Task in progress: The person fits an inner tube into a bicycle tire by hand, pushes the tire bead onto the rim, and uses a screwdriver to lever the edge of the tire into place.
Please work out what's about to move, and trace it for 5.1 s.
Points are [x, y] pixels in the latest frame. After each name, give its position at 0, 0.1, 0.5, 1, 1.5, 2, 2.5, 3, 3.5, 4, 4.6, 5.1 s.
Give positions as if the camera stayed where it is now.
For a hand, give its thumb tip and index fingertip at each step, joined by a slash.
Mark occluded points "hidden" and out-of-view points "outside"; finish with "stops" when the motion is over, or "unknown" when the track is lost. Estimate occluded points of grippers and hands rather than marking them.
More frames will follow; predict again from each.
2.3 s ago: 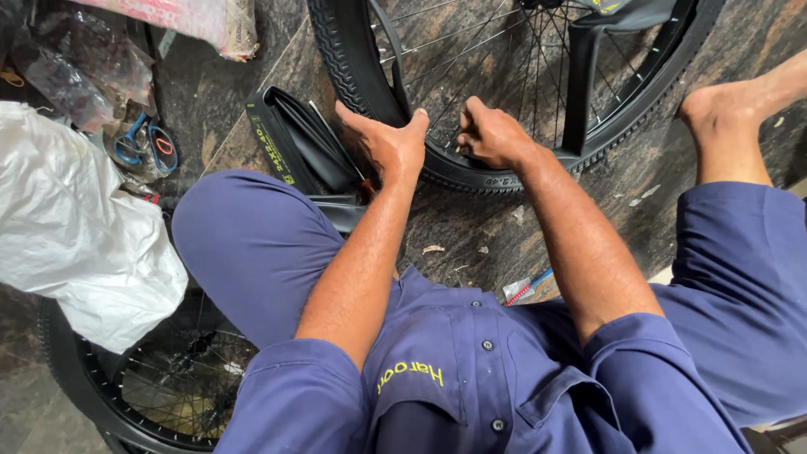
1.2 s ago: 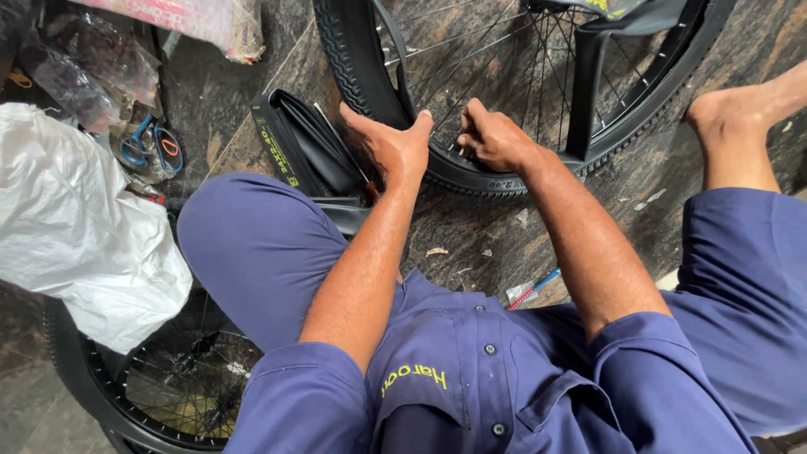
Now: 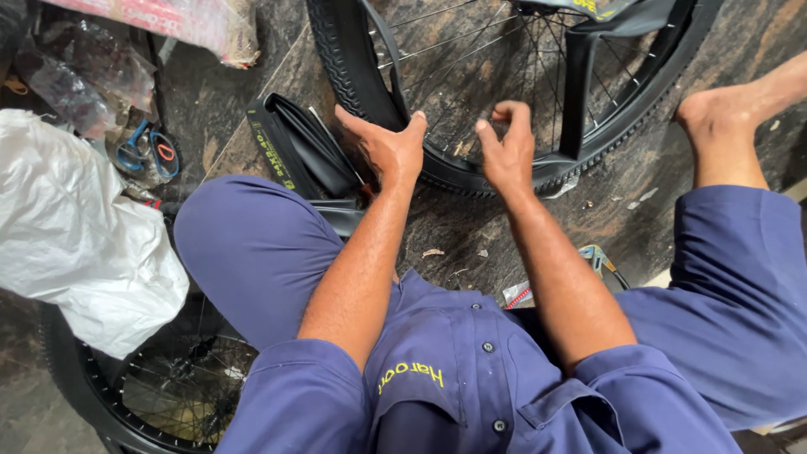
spoked bicycle wheel with black tire: [514, 53] [513, 55] [516, 54] [518, 55] [518, 54] [518, 57] [520, 55] [514, 65] [485, 59] [503, 44] [508, 48] [506, 55]
right hand: [474, 125]/[492, 107] [475, 125]/[494, 111] [449, 125]/[471, 113] [453, 119]/[473, 112] [453, 120]/[478, 113] [457, 116]/[479, 111] [455, 116]/[482, 110] [454, 131]/[485, 126] [586, 201]/[597, 207] [612, 165]/[612, 162] [466, 140]/[453, 133] [451, 140]/[461, 126]

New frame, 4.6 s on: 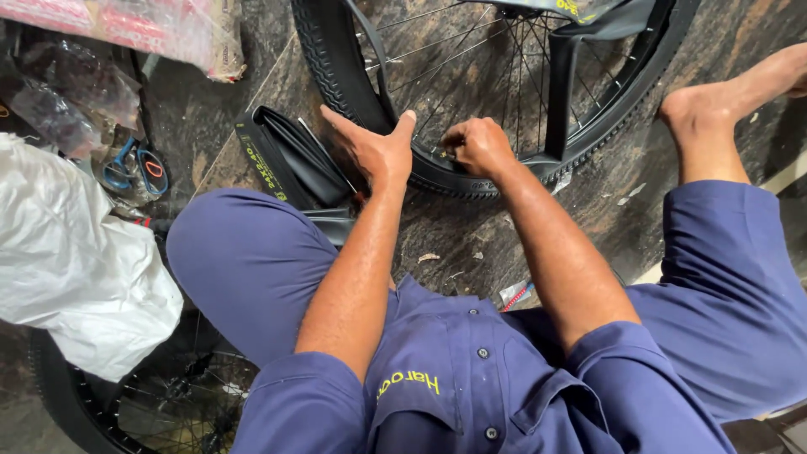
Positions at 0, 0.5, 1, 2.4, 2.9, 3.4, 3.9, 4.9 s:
spoked bicycle wheel with black tire: [498, 54] [496, 61] [501, 57] [502, 54] [502, 51] [505, 43] [511, 40] [535, 27]
black inner tube with yellow lettering: [564, 61] [564, 61] [564, 61] [564, 61] [564, 61] [564, 61] [566, 62] [570, 111]
left hand: [409, 112]/[320, 108] [409, 115]/[320, 111] [410, 115]/[323, 111] [411, 116]/[324, 112] [409, 116]/[322, 112] [409, 115]/[322, 111] [393, 105]/[306, 85] [443, 181]/[450, 167]
right hand: [458, 146]/[444, 139] [442, 146]/[452, 132] [442, 146]/[453, 130] [444, 144]/[447, 127] [441, 142]/[444, 123] [442, 141]/[446, 127] [428, 137]/[434, 123] [501, 173]/[493, 167]

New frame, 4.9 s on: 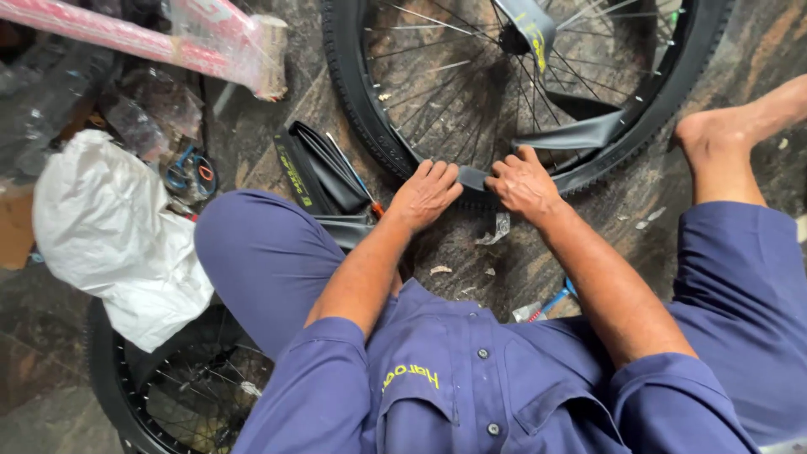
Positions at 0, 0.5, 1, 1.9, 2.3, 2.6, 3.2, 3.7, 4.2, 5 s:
spoked bicycle wheel with black tire: [520, 61] [518, 64] [529, 48] [509, 56] [509, 48] [510, 52] [549, 62] [530, 62] [527, 61] [520, 68]
black inner tube with yellow lettering: [567, 134] [563, 137] [549, 141] [573, 109] [561, 158] [567, 138] [694, 63] [429, 122] [431, 112] [414, 128]
left hand: [447, 198]/[453, 186] [444, 193]/[445, 189] [412, 164]/[409, 161] [436, 188]/[445, 161] [432, 189]/[433, 172] [432, 177]/[430, 181] [474, 212]/[473, 207] [447, 114]/[407, 72] [369, 52]/[336, 10] [457, 200]/[466, 181]
right hand: [500, 190]/[492, 185] [479, 190]/[469, 185] [490, 163]/[487, 144] [528, 131]/[515, 110] [517, 189]/[494, 177] [480, 218]/[470, 186] [639, 167]/[642, 167] [528, 213]/[515, 193] [540, 194]/[547, 167] [525, 223]/[511, 188]

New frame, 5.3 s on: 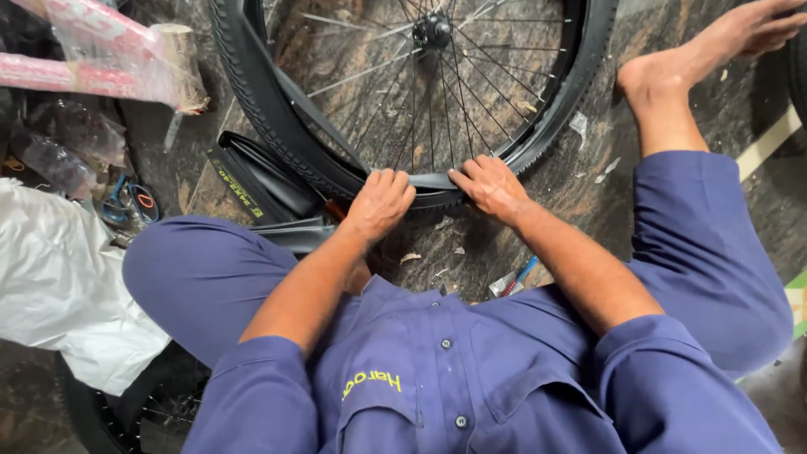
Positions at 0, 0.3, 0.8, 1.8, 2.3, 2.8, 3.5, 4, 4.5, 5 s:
spoked bicycle wheel with black tire: [424, 53] [407, 52] [436, 59] [412, 53] [435, 54] [412, 52] [454, 71] [483, 232] [595, 293] [574, 309]
black inner tube with yellow lettering: [334, 136] [303, 134] [335, 131] [326, 64] [341, 64] outside outside [715, 207] outside [789, 358]
left hand: [403, 202]/[402, 196] [402, 188]/[403, 186] [392, 200]/[403, 181] [438, 201]/[443, 196] [433, 205]/[437, 199] [317, 158]/[243, 153] [324, 173]/[297, 144] [337, 251]/[299, 145] [469, 409]/[491, 286] unknown
right hand: [470, 192]/[452, 173] [461, 191]/[452, 185] [474, 203]/[473, 170] [502, 171]/[509, 168] [519, 174]/[522, 176] [416, 215]/[412, 203] [493, 98]/[514, 91] [473, 226]/[474, 192] outside [387, 345]/[375, 317]

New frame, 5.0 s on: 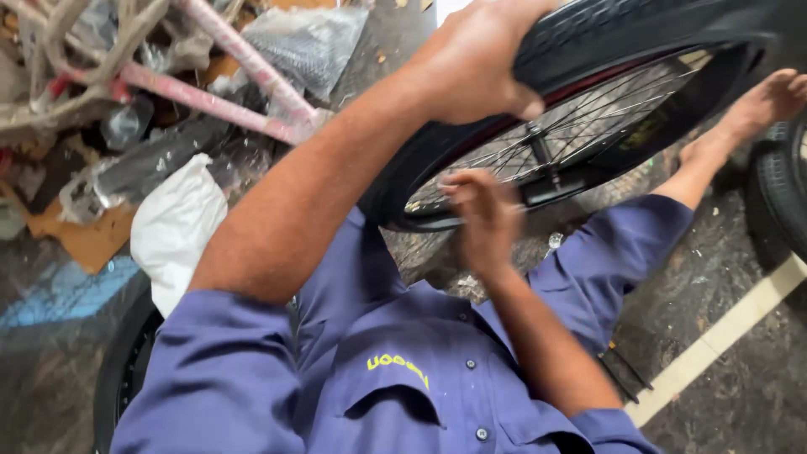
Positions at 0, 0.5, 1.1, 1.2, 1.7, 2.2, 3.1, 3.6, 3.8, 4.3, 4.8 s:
spoked bicycle wheel with black tire: [549, 120] [587, 102] [565, 113] [563, 116] [592, 116] [607, 101] [628, 94] [601, 81] [606, 85] [587, 84] [580, 98]
black inner tube with yellow lettering: [630, 141] [661, 131] [612, 171] [603, 179] [610, 170] [489, 182] [502, 171] [512, 157] [510, 161] [499, 160] [506, 172]
left hand: [537, 108]/[565, 7] [612, 113]/outside [459, 115]/[481, 15] [470, 118]/[492, 19] [539, 96]/outside [460, 122]/[470, 49] [522, 127]/[510, 1] [492, 92]/[488, 1] [497, 85]/[498, 2] [490, 77]/[488, 12] [492, 104]/[513, 16]
right hand: [457, 187]/[455, 173] [463, 156]/[467, 141] [489, 151]/[499, 140] [431, 171]/[447, 134] [430, 155]/[444, 134] [576, 99]/[604, 72] [554, 104]/[560, 94] [444, 149]/[448, 135] [434, 154]/[423, 144] [424, 200]/[421, 161] [437, 157]/[446, 131]

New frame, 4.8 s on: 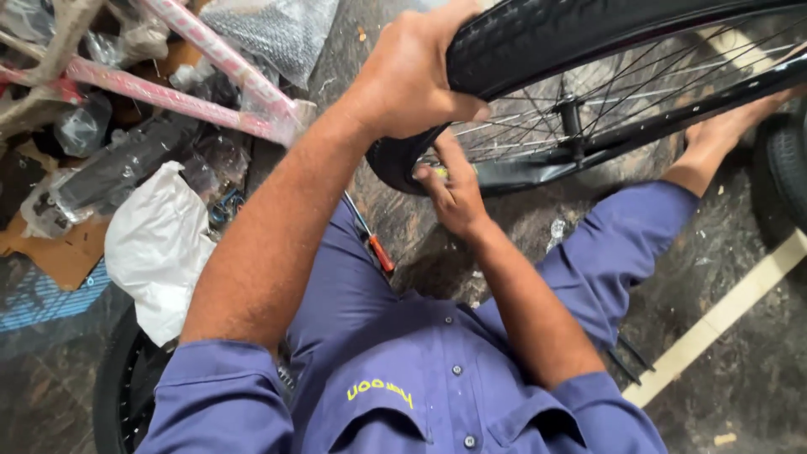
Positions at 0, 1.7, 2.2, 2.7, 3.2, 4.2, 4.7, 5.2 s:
spoked bicycle wheel with black tire: [574, 101] hidden hidden [542, 103] [560, 87] [613, 65] [544, 94] [545, 98]
black inner tube with yellow lettering: [498, 174] [504, 165] [526, 162] [520, 168] [502, 172] hidden hidden hidden
right hand: [425, 162]/[433, 133] [408, 216]/[383, 151] [426, 185]/[405, 112] [429, 215]/[390, 153] [397, 166]/[399, 133] [610, 32]/outside [426, 205]/[402, 128] [435, 185]/[410, 107]

